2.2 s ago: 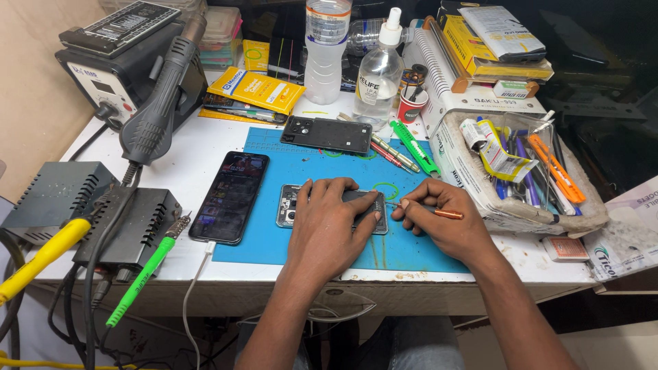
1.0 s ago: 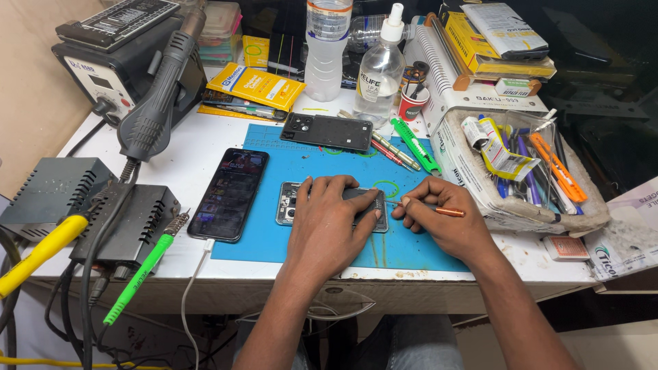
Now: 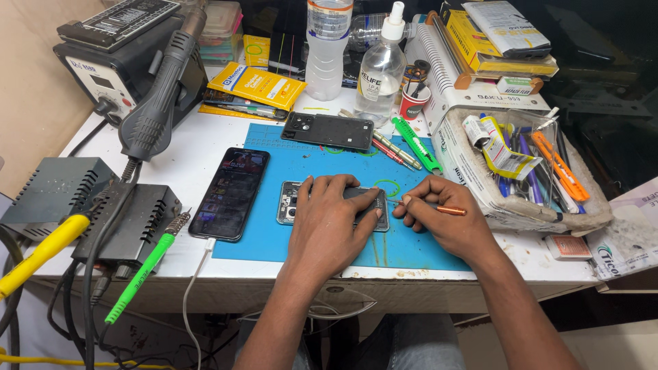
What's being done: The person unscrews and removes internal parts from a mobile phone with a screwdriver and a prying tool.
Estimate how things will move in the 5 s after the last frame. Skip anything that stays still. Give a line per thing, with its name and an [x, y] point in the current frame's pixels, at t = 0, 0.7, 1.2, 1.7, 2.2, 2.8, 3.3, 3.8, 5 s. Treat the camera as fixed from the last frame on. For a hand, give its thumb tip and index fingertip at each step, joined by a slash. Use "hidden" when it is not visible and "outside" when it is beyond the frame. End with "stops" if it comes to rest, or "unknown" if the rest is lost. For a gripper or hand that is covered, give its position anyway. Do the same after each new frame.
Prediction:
copper-handled precision screwdriver: [427, 207] [427, 206] [424, 205] [424, 205] [424, 205] [424, 200] [405, 213] [429, 206] [421, 216]
right hand: [408, 201]/[407, 203] [408, 200]/[407, 202] [407, 200]/[405, 201] [407, 200]/[405, 202] [406, 201]/[404, 202] [404, 195]/[398, 184] [394, 212]/[399, 195] [410, 205]/[409, 190] [403, 206]/[401, 209]

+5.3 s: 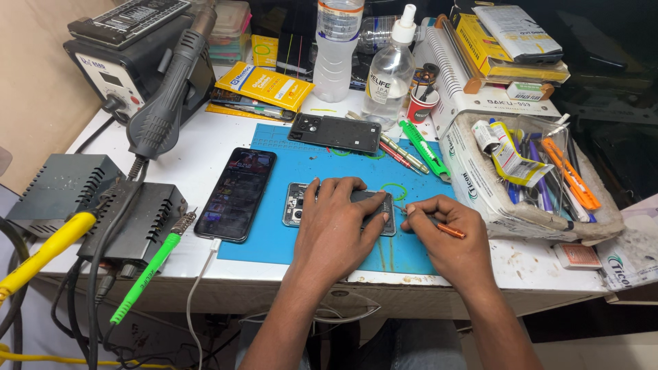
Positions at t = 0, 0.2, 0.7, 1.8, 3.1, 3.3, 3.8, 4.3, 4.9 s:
copper-handled precision screwdriver: [431, 221] [430, 220] [438, 199] [434, 206] [435, 208] [435, 208] [435, 207] stops
right hand: [412, 210]/[409, 214] [411, 211]/[409, 213] [418, 197]/[411, 193] [414, 203]/[416, 205] [415, 205]/[416, 206] [415, 205]/[416, 206] [415, 204]/[416, 206] [413, 200]/[414, 202] [411, 199]/[414, 202]

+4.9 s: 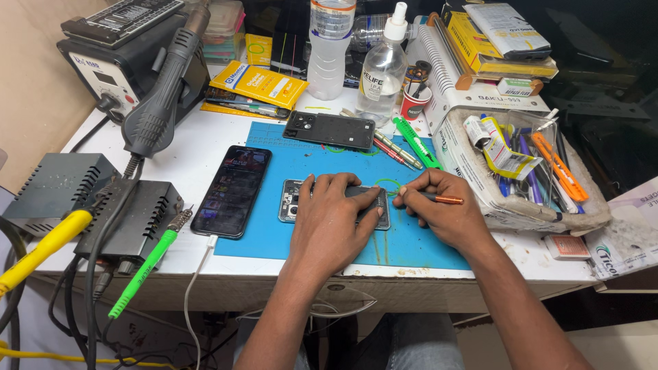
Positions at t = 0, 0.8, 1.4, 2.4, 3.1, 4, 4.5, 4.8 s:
copper-handled precision screwdriver: [426, 196] [425, 197] [426, 197] [426, 198] [423, 195] [398, 194] [395, 194] [401, 195]
left hand: [380, 213]/[376, 191] [378, 214]/[376, 192] [378, 213]/[376, 192] [379, 213]/[375, 191] [378, 212]/[375, 190] [378, 213]/[363, 184] [377, 216]/[362, 189] [378, 216]/[363, 189]
right hand: [404, 193]/[407, 196] [404, 192]/[406, 196] [404, 192]/[406, 195] [405, 194]/[405, 196] [402, 193]/[403, 194] [389, 196]/[384, 185] [395, 195]/[391, 181] [393, 199]/[397, 188]

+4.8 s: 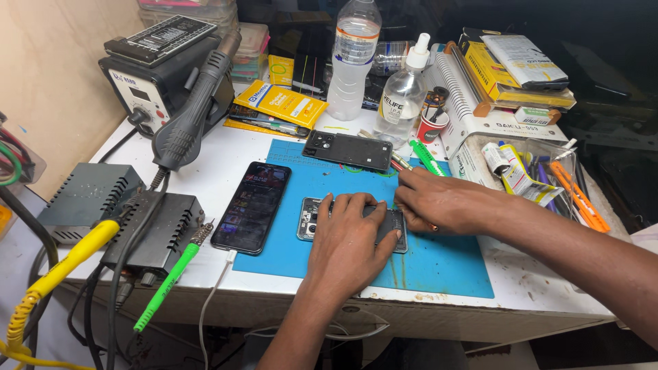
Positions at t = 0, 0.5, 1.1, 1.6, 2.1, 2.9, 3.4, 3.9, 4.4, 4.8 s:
copper-handled precision screwdriver: [417, 216] [456, 210] [427, 217] [446, 215] [458, 243] [431, 264] [431, 261] stops
left hand: [395, 236]/[381, 208] [395, 236]/[382, 209] [396, 236]/[381, 208] [415, 258]/[380, 204] [402, 270]/[399, 220] [387, 259]/[381, 223] stops
right hand: [409, 220]/[413, 209] [435, 209]/[441, 209] [415, 218]/[404, 207] [428, 210]/[429, 201] [440, 238]/[437, 217] [409, 257]/[405, 254] [409, 254]/[407, 252] [407, 253]/[406, 252] [410, 252]/[410, 251] [411, 250]/[411, 249]

